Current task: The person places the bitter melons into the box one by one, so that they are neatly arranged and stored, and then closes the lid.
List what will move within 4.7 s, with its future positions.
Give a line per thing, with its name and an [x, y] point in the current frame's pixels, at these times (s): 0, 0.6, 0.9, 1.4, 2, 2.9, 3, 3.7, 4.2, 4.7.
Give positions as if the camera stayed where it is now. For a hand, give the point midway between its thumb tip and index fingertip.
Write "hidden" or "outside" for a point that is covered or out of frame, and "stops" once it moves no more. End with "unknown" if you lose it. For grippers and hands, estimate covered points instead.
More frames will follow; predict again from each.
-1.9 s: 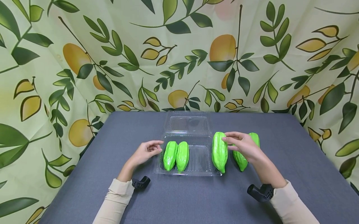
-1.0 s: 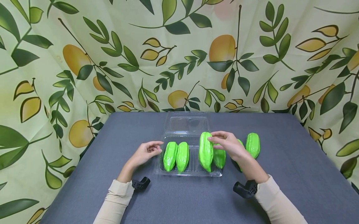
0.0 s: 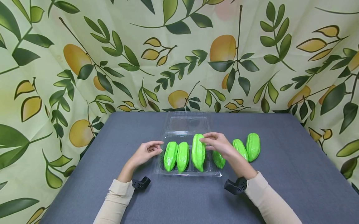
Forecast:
right hand: [203, 139] [199, 142] [198, 144] [199, 145] [201, 146] [212, 139] [213, 139] [222, 136] [226, 138] [224, 141]

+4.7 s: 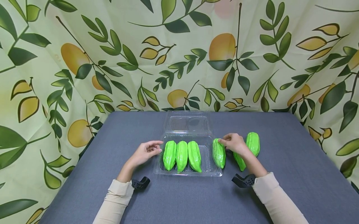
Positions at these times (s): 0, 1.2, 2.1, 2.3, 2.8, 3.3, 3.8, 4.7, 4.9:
green bitter melon: [219, 153] [221, 152] [228, 150] [232, 151] [232, 153] [224, 155] [221, 156] stops
left hand: [163, 148] [163, 148] [165, 149] [167, 149] [172, 151] stops
right hand: [224, 141] [224, 140] [232, 137] [235, 137] [237, 137] [229, 139] [226, 141] [222, 144] [222, 145]

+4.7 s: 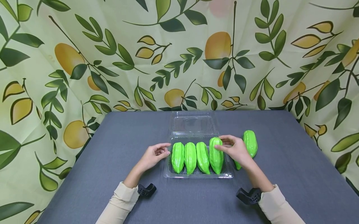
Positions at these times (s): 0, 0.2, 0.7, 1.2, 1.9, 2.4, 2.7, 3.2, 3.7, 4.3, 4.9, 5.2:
green bitter melon: [250, 144] [250, 144] [250, 144] [250, 144] [250, 144] [250, 144] [250, 144] [250, 144] [250, 145] [252, 141] [246, 138] [242, 138]
right hand: [219, 142] [219, 143] [221, 145] [231, 137] [251, 131] [259, 133] [260, 134] [257, 137] [257, 138] [259, 133] [253, 129] [249, 130]

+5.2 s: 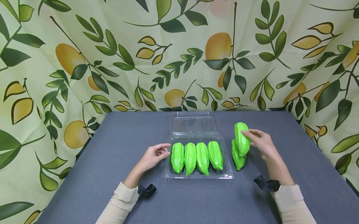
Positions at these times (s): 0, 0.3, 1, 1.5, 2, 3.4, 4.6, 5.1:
green bitter melon: [242, 139] [238, 140] [223, 145] [216, 145] [209, 146] [189, 152] [183, 155] [183, 155]
right hand: [249, 130] [245, 131] [228, 135] [221, 135] [214, 136] [193, 142] [187, 144] [188, 144]

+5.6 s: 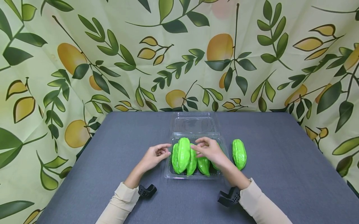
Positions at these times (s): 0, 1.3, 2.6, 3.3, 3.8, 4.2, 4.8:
right hand: [195, 145] [226, 139] [244, 137] [243, 142] [242, 145] [242, 145] [243, 142]

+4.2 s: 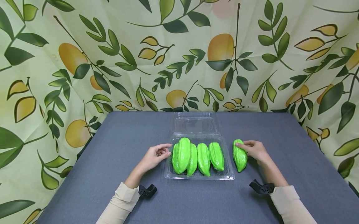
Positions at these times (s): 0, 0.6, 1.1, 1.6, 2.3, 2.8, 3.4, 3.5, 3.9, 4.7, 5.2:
green bitter melon: [240, 155] [240, 152] [239, 151] [236, 150] [228, 150] [223, 150] [216, 151] [215, 151] [210, 151] [201, 153] [199, 154]
right hand: [243, 145] [244, 142] [244, 139] [240, 138] [232, 137] [226, 137] [219, 138] [218, 138] [212, 138] [203, 141] [201, 142]

